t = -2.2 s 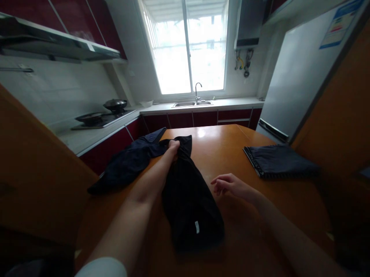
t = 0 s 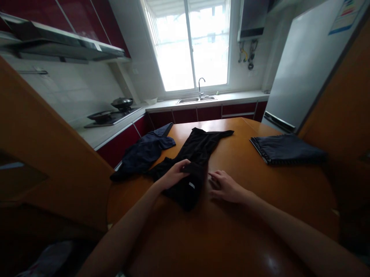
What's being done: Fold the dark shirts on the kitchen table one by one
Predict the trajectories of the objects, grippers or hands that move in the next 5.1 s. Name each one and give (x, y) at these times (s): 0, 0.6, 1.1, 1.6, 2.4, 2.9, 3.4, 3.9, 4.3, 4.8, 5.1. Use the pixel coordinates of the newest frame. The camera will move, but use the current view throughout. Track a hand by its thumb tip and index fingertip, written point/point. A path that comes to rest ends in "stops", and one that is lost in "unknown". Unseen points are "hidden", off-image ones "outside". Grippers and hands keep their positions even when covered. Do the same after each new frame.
black polo shirt: (192, 163) (191, 161) (197, 160) (209, 174) (210, 170) (216, 175) (215, 191) (216, 195) (215, 190) (215, 187) (215, 187)
left hand: (192, 174)/(192, 169) (181, 162)/(182, 163) (181, 166)/(182, 162) (182, 171)/(185, 165) (154, 173)/(156, 169) (171, 212)/(181, 201) (186, 271)/(189, 272) (183, 144)/(181, 143) (191, 137)/(189, 135) (192, 129)/(190, 131) (190, 130)/(187, 132)
right hand: (211, 193)/(206, 176) (196, 183)/(201, 180) (223, 152)/(219, 150) (264, 199)/(255, 198) (271, 169)/(269, 162) (261, 210)/(253, 201) (263, 256)/(265, 267) (245, 138)/(244, 139) (236, 135)/(234, 134) (234, 131)/(233, 131) (235, 129)/(234, 129)

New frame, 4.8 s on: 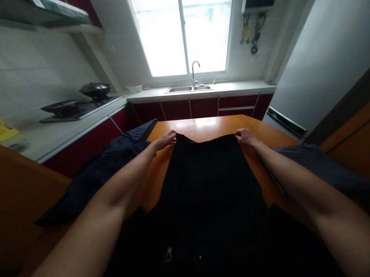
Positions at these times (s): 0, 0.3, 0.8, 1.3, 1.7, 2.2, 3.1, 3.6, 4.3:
black polo shirt: (208, 215) (209, 214) (210, 212) (210, 204) (207, 207) (206, 209) (204, 206) (207, 216) (213, 218)
left hand: (179, 134)/(177, 136) (176, 134)/(172, 137) (167, 139)/(164, 141) (171, 132)/(169, 129) (163, 151)/(161, 152) (138, 202)/(134, 205) (112, 234)/(105, 235) (105, 273)/(114, 246) outside
right hand: (235, 136)/(234, 136) (236, 133)/(235, 133) (236, 133)/(236, 131) (236, 127)/(235, 126) (224, 137)/(224, 132) (263, 191)/(257, 184) (304, 222)/(304, 224) (320, 266)/(311, 247) outside

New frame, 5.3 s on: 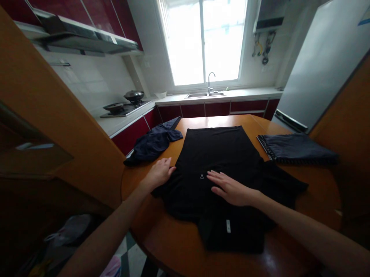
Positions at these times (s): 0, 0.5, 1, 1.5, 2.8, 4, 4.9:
left hand: (176, 168)/(174, 160) (200, 140)/(196, 137) (199, 130)/(196, 128) (201, 129)/(197, 127) (210, 164)/(208, 155) (208, 176)/(205, 165) (207, 175)/(202, 164)
right hand: (211, 189)/(205, 176) (232, 140)/(236, 136) (233, 128)/(236, 125) (234, 127)/(238, 124) (230, 159)/(232, 152) (212, 170)/(212, 161) (212, 170)/(212, 161)

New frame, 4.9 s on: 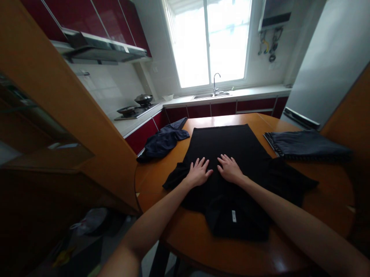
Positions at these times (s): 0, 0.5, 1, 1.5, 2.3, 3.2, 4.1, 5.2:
left hand: (213, 171)/(209, 161) (185, 160)/(183, 154) (183, 167)/(180, 165) (185, 162)/(180, 163) (190, 158)/(192, 155) (193, 159)/(194, 155) (193, 159)/(192, 159) (186, 156)/(187, 156)
right hand: (218, 166)/(218, 158) (217, 166)/(217, 159) (218, 166)/(218, 159) (217, 166)/(217, 158) (207, 181)/(201, 174) (210, 181)/(206, 181) (211, 175)/(201, 175) (207, 180)/(203, 178)

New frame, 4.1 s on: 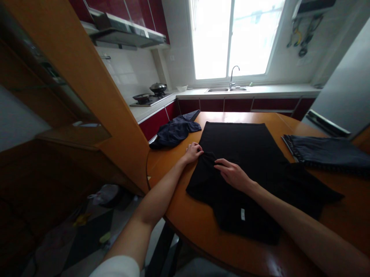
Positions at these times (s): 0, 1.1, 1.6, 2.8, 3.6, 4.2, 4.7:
black polo shirt: (240, 172) (240, 172) (240, 172) (240, 171) (237, 168) (236, 168) (233, 168)
left hand: (203, 152)/(202, 152) (197, 148)/(197, 148) (212, 159)/(216, 152) (203, 180)/(209, 171) (220, 152)/(222, 146) stops
right hand: (222, 170)/(212, 168) (217, 174)/(213, 172) (218, 173)/(213, 169) (220, 171)/(214, 169) (221, 170)/(215, 168) (222, 165)/(218, 166) (322, 174)/(324, 174)

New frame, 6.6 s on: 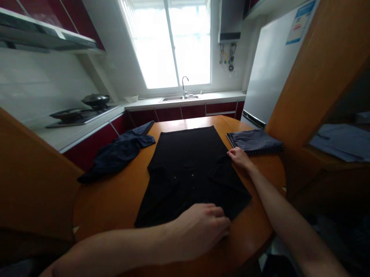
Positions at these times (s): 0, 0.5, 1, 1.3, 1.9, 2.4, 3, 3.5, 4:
right hand: (228, 153)/(228, 155) (228, 154)/(229, 155) (227, 154)/(228, 155) (227, 154)/(227, 154) (227, 154)/(228, 153) (229, 153)/(228, 154) (228, 156)/(228, 157) (233, 153)/(231, 155) (235, 152)/(229, 147)

